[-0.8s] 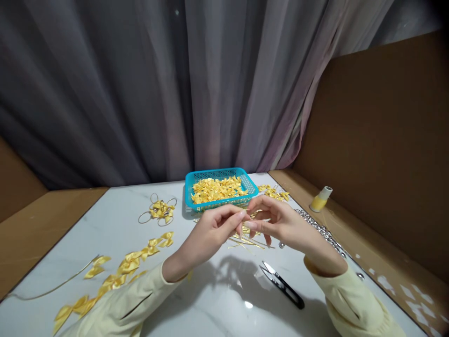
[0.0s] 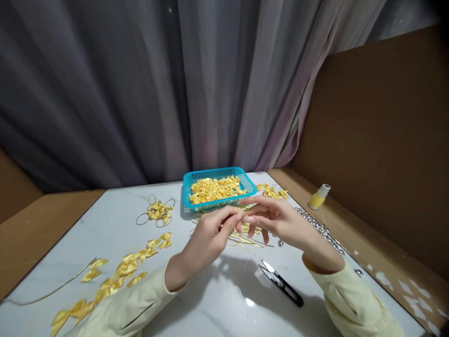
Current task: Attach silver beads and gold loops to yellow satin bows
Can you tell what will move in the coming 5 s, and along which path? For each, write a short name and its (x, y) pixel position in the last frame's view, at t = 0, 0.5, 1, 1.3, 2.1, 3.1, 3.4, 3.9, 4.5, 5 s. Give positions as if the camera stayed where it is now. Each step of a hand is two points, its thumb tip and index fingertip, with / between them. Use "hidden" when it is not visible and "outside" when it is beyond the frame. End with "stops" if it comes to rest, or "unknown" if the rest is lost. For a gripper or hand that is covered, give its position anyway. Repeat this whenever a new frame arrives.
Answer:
short gold cord: (243, 216) (242, 216) (244, 217) (245, 215) (242, 213) (236, 209) stops
left hand: (240, 216)/(245, 223) (234, 216)/(243, 219) (242, 216)/(244, 228) (238, 215)/(242, 223) (237, 216)/(242, 222) (234, 220)/(238, 214) (236, 221)/(239, 218) (237, 220)/(240, 224) (236, 220)/(238, 220) (236, 218)/(237, 227)
right hand: (244, 220)/(240, 212) (246, 218)/(241, 211) (244, 220)/(256, 233) (247, 220)/(253, 230) (245, 219)/(243, 218) (236, 206)/(242, 214) (237, 208)/(245, 220) (240, 207)/(248, 216) stops

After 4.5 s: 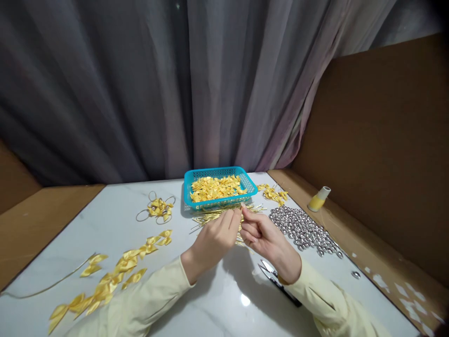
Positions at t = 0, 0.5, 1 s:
left hand: (239, 219)/(240, 218) (239, 217)/(239, 226) (241, 223)/(246, 230)
right hand: (242, 208)/(251, 217) (242, 209)/(250, 216) (248, 219)/(251, 221)

